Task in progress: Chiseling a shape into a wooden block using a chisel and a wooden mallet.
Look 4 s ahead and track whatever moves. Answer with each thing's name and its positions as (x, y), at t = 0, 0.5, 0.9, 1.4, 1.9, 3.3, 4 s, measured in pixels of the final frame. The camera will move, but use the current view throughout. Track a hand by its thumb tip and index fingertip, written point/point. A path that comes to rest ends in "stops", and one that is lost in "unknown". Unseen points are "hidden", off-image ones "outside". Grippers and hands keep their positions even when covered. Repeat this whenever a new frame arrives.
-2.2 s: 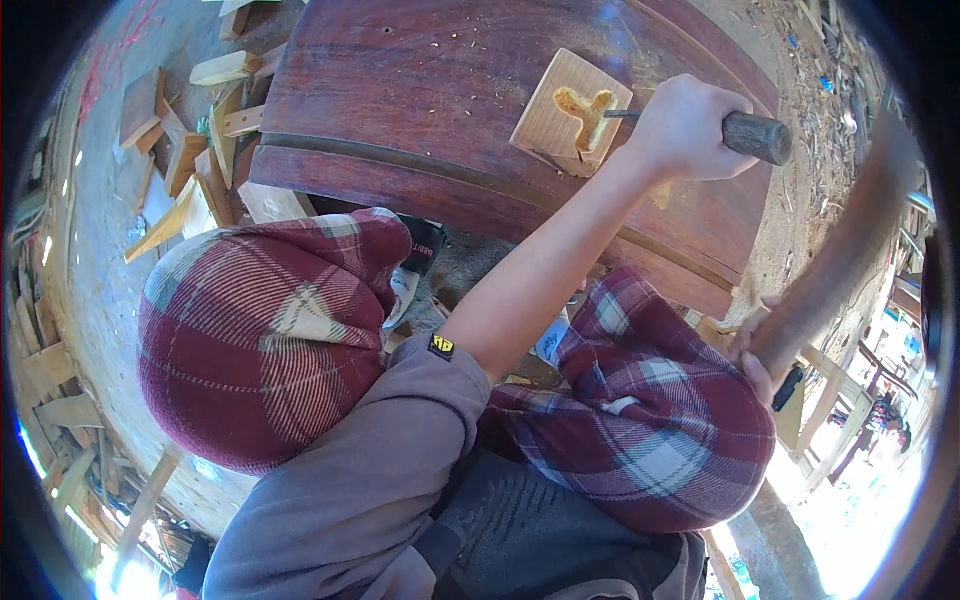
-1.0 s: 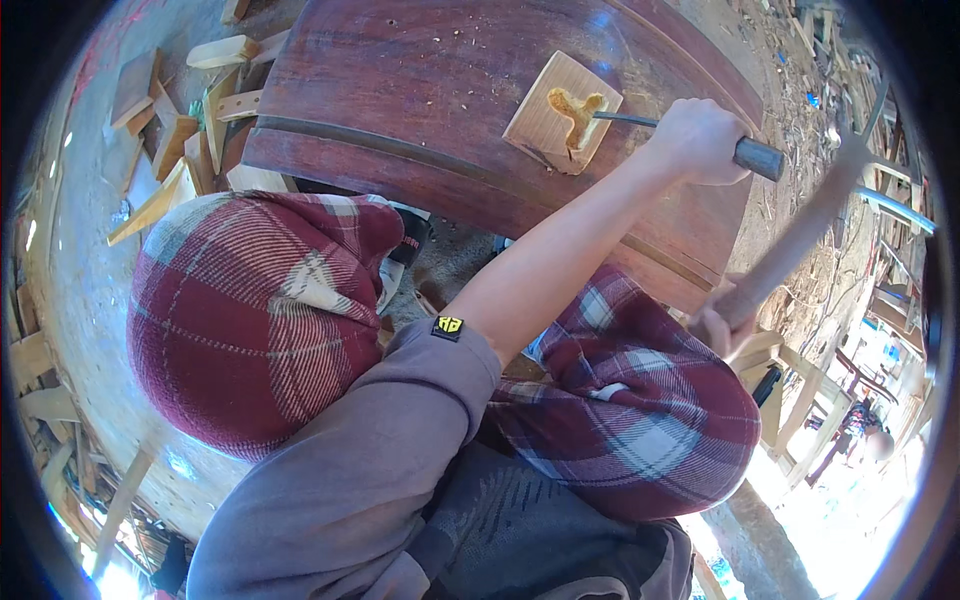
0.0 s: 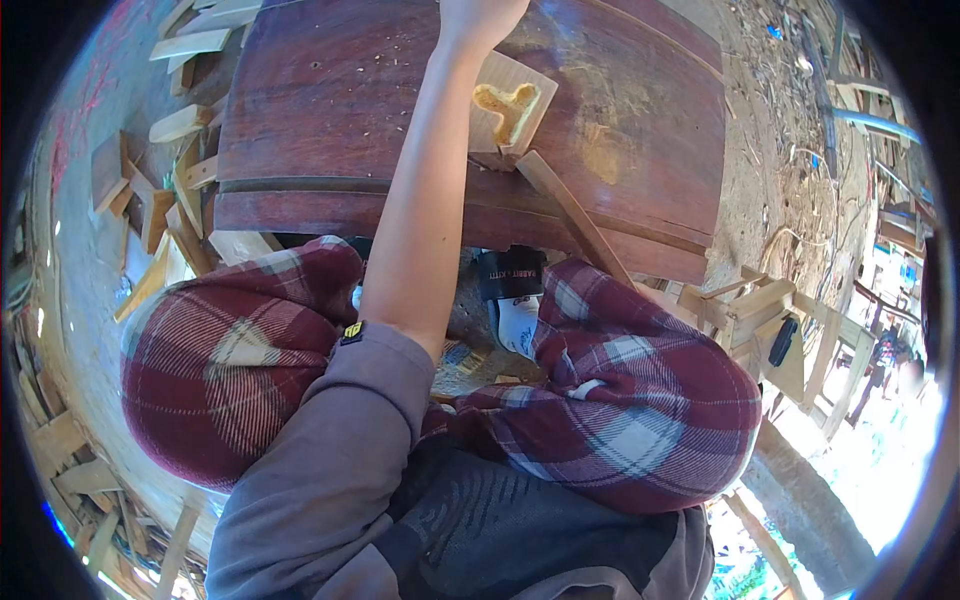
metal chisel with dark handle: hidden hidden hidden hidden (507, 59) (623, 115) (627, 113)
long wooden mallet stick: (578, 222) (551, 235) (607, 226) (588, 223) (598, 180) (736, 201) (772, 228)
right hand: (626, 310)/(628, 277) (625, 327)/(586, 298) (639, 323)/(621, 290) (636, 329)/(610, 291) (617, 287)/(603, 258) (684, 284)/(698, 247) (694, 280)/(714, 260)

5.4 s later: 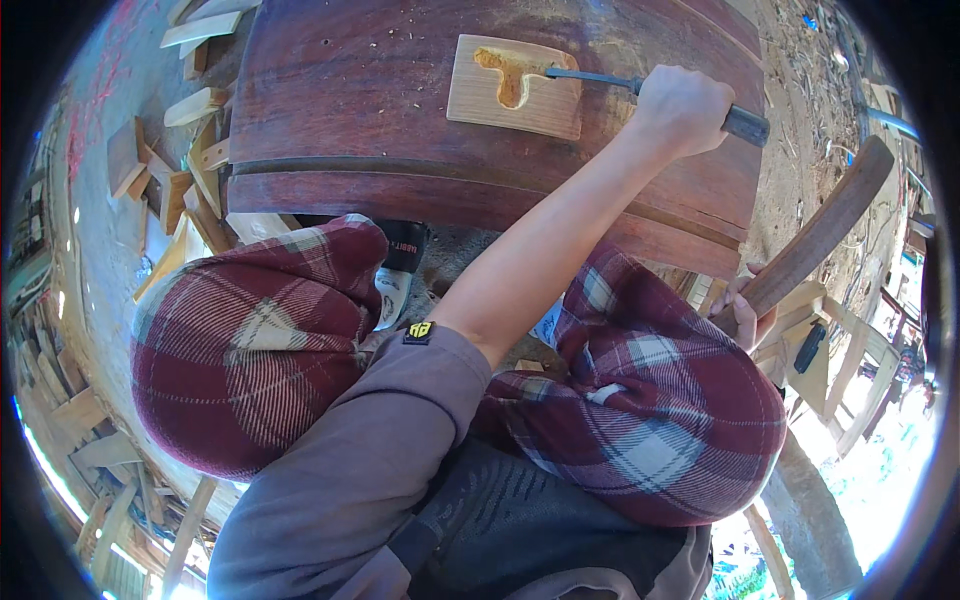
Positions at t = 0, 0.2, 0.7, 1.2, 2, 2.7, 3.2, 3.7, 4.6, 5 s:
metal chisel with dark handle: (657, 94) (660, 94) (655, 95) (652, 91) (651, 89) (642, 92) (642, 85) (623, 84) (612, 74) (608, 72)
long wooden mallet stick: (810, 244) (834, 287) (752, 189) (783, 216) (804, 238) (765, 201) (822, 248) (823, 275) (784, 230) (793, 234)
left hand: (722, 125)/(714, 112) (726, 128)/(718, 115) (715, 122)/(709, 113) (712, 123)/(707, 111) (706, 120)/(698, 108) (700, 123)/(694, 113) (706, 117)/(698, 107) (687, 113)/(682, 103) (674, 99)/(668, 90) (671, 100)/(664, 88)
right hand: (742, 298)/(757, 266) (747, 309)/(776, 284) (705, 280)/(726, 254) (711, 283)/(730, 255) (720, 284)/(739, 258) (702, 272)/(719, 245) (749, 293)/(769, 268) (750, 291)/(760, 267) (712, 261)/(720, 238) (717, 260)/(723, 239)

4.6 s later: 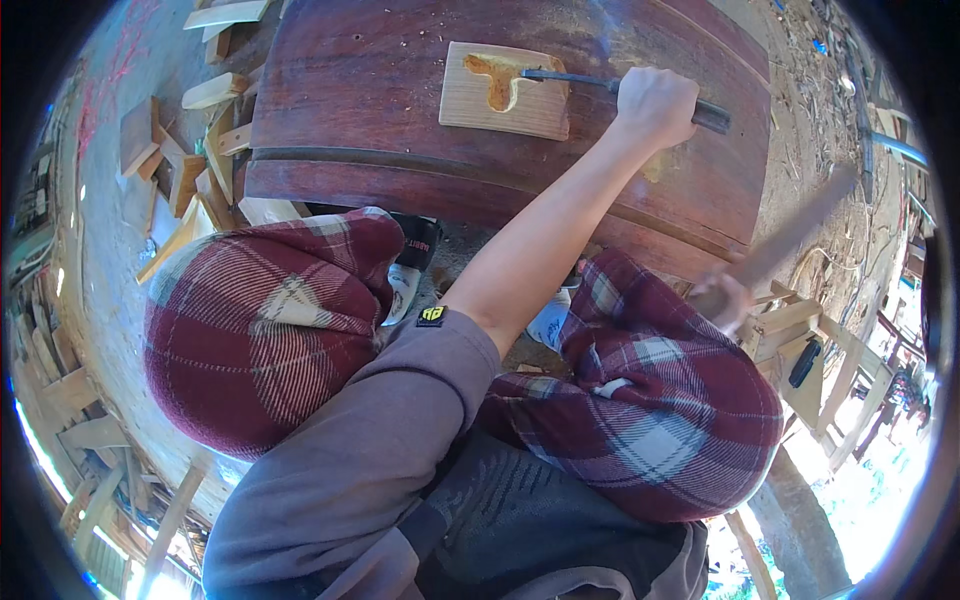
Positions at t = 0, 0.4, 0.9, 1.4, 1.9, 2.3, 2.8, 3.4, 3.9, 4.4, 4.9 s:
metal chisel with dark handle: (627, 90) (623, 87) (615, 85) (612, 83) (605, 80) (595, 79) (631, 106) (638, 107) (636, 116) (620, 114) (615, 113)
long wooden mallet stick: (783, 244) (791, 249) (711, 176) (742, 192) (784, 226) (783, 222) (774, 214) (755, 209) (790, 243) (723, 195) (768, 229)
left hand: (684, 117)/(678, 108) (681, 118)/(675, 106) (674, 115)/(669, 105) (667, 115)/(661, 102) (661, 108)/(654, 96) (658, 105)/(654, 93) (689, 140)/(686, 129) (698, 141)/(701, 128) (688, 154)/(691, 142) (671, 154)/(675, 143) (667, 152)/(670, 145)
right hand: (713, 272)/(721, 251) (718, 272)/(724, 253) (686, 267)/(694, 244) (694, 266)/(703, 244) (712, 264)/(721, 240) (716, 261)/(723, 237) (718, 273)/(723, 250) (703, 274)/(704, 250) (709, 288)/(719, 258) (674, 270)/(687, 247) (694, 273)/(705, 248)

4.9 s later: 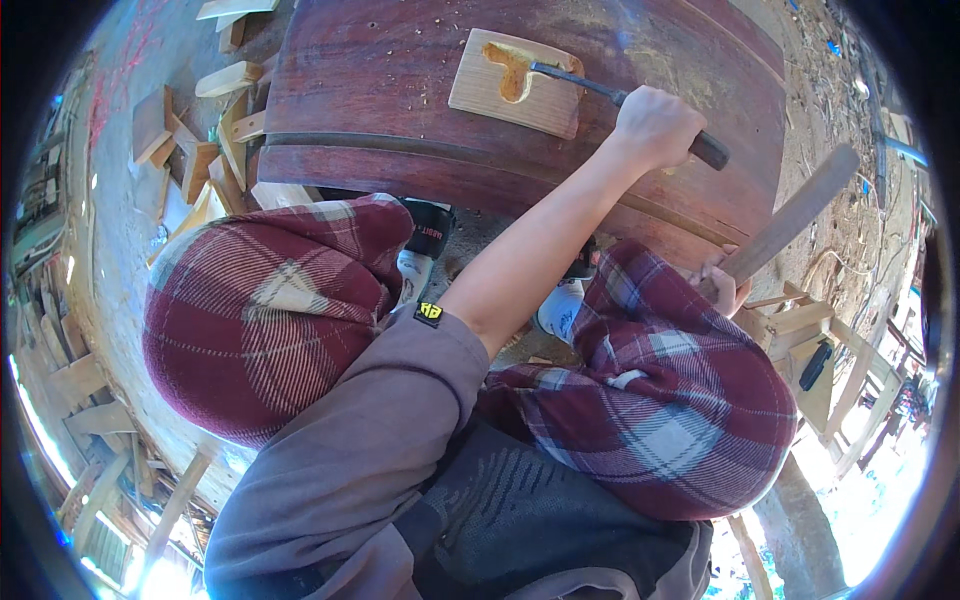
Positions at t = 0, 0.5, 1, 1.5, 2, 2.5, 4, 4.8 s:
metal chisel with dark handle: (630, 105) (622, 95) (609, 94) (608, 88) (596, 83) (587, 79) (579, 72) (561, 71)
long wooden mallet stick: (783, 225) (719, 180) (749, 200) (778, 223) (702, 160) (750, 199) (771, 220) (704, 176)
left hand: (683, 145)/(685, 138) (678, 134)/(679, 126) (668, 128)/(668, 121) (665, 124)/(664, 111) (654, 113)/(654, 102) (649, 114)/(645, 98) (641, 99)/(641, 87) (622, 98)/(621, 83)
right hand: (708, 268)/(720, 243) (682, 266)/(697, 241) (699, 268)/(710, 246) (706, 266)/(721, 241) (673, 250)/(685, 224) (697, 254)/(703, 226) (688, 258)/(703, 231) (664, 242)/(680, 215)

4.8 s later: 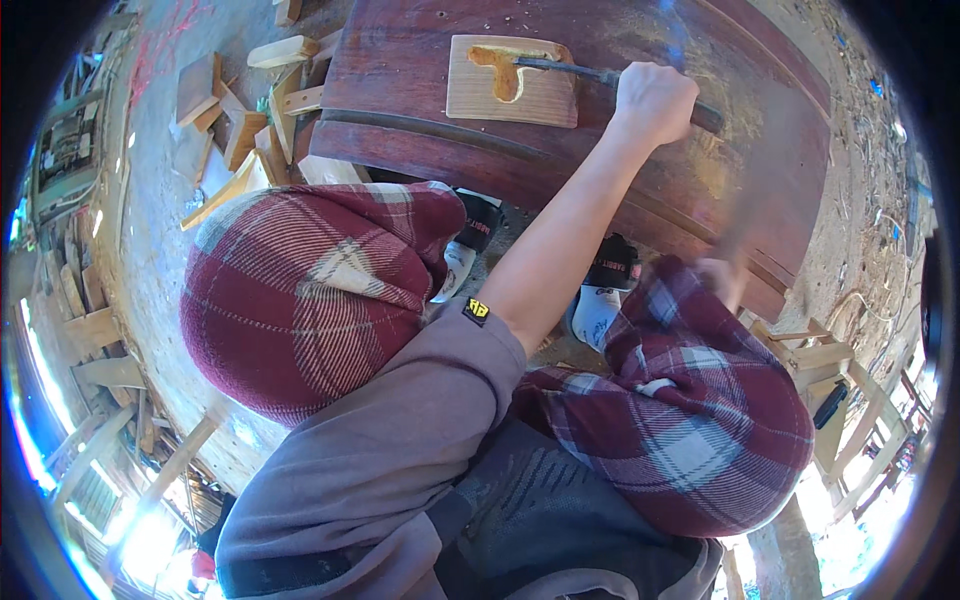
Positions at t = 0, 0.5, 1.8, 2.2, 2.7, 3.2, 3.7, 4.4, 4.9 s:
metal chisel with dark handle: (619, 82) (685, 112) (708, 153) (712, 151) (702, 152) (692, 154) (699, 141) (669, 117) (648, 104)
long wooden mallet stick: (747, 202) (767, 217) (771, 214) (774, 223) (775, 225) (792, 243) (818, 290) (803, 264) (725, 187)
left hand: (676, 117)/(676, 102) (747, 158)/(744, 138) (748, 213)/(758, 201) (755, 209)/(763, 195) (739, 207)/(750, 197) (728, 202)/(733, 197) (731, 188)/(735, 183) (707, 163)/(707, 155) (687, 153)/(692, 139)
right hand: (702, 263)/(720, 237) (727, 277)/(728, 250) (725, 287)/(719, 251) (731, 287)/(723, 254) (737, 290)/(728, 259) (742, 310)/(748, 285) (722, 305)/(743, 289) (719, 283)/(733, 259) (703, 271)/(709, 247)

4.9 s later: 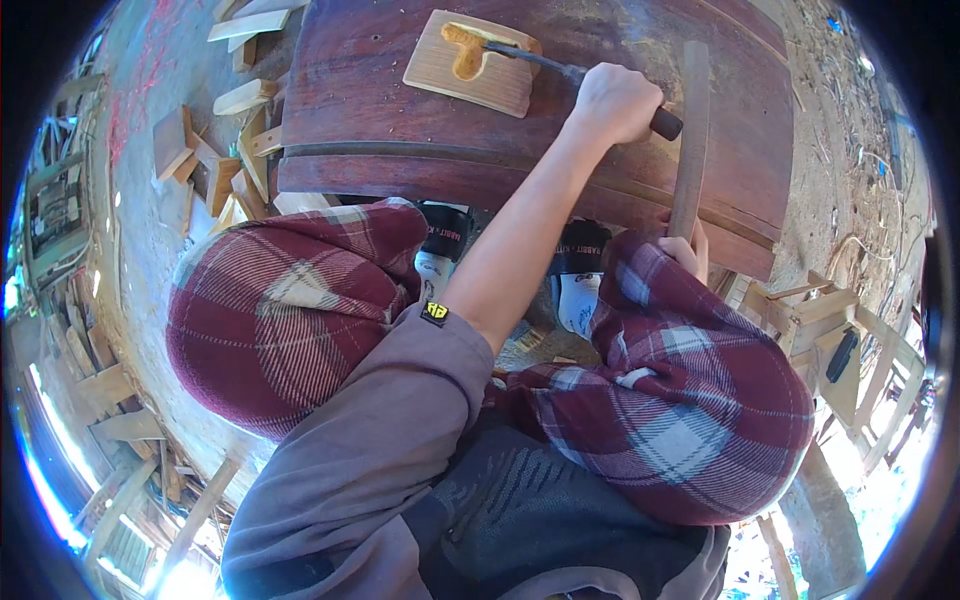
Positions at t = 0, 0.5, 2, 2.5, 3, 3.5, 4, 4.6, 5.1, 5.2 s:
metal chisel with dark handle: (585, 79) (597, 75) (580, 41) (580, 41) (580, 41) (580, 41) (580, 41) (586, 17) outside outside
long wooden mallet stick: (691, 150) (718, 163) (710, 133) (746, 149) (771, 157) (718, 121) (790, 181) (774, 181) (643, 138) (642, 149)
carved wooden block: (473, 63) (473, 63) (491, 62) (482, 60) (491, 56) (489, 56) (502, 50) (493, 52) (519, 26) (511, 35)
left hand: (644, 122)/(648, 108) (624, 56)/(602, 9) (465, 75)/(437, 76) (457, 73)/(427, 77) (463, 72)/(430, 72) (460, 73)/(427, 75) (472, 66)/(438, 66) (652, 38)/(642, 9) outside outside
right hand: (683, 241)/(687, 216) (688, 243)/(678, 219) (687, 215)/(691, 197) (703, 212)/(709, 196) (711, 202)/(718, 189) (687, 199)/(693, 192) (735, 209)/(736, 199) (726, 235)/(730, 212) (655, 250)/(673, 207) (646, 252)/(669, 206)

